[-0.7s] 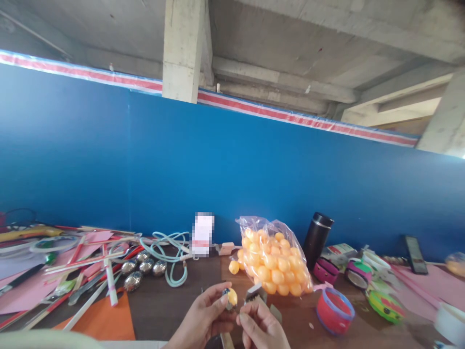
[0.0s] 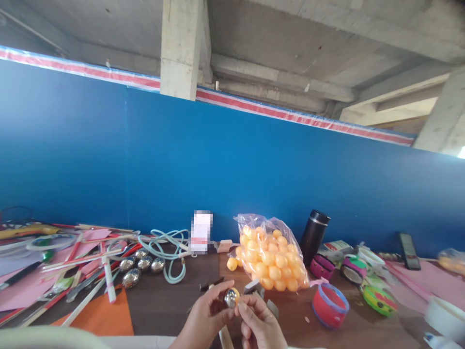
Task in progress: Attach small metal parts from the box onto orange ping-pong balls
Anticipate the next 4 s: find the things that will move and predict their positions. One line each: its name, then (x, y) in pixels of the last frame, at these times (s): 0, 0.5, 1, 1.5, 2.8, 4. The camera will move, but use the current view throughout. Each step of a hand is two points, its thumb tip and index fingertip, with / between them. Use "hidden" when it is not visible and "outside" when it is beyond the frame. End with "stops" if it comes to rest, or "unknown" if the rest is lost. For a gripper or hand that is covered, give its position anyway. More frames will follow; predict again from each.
left hand: (238, 311)/(235, 283) (233, 312)/(235, 286) (234, 313)/(234, 286) (235, 313)/(235, 288) (233, 317)/(237, 291) (237, 320)/(236, 293)

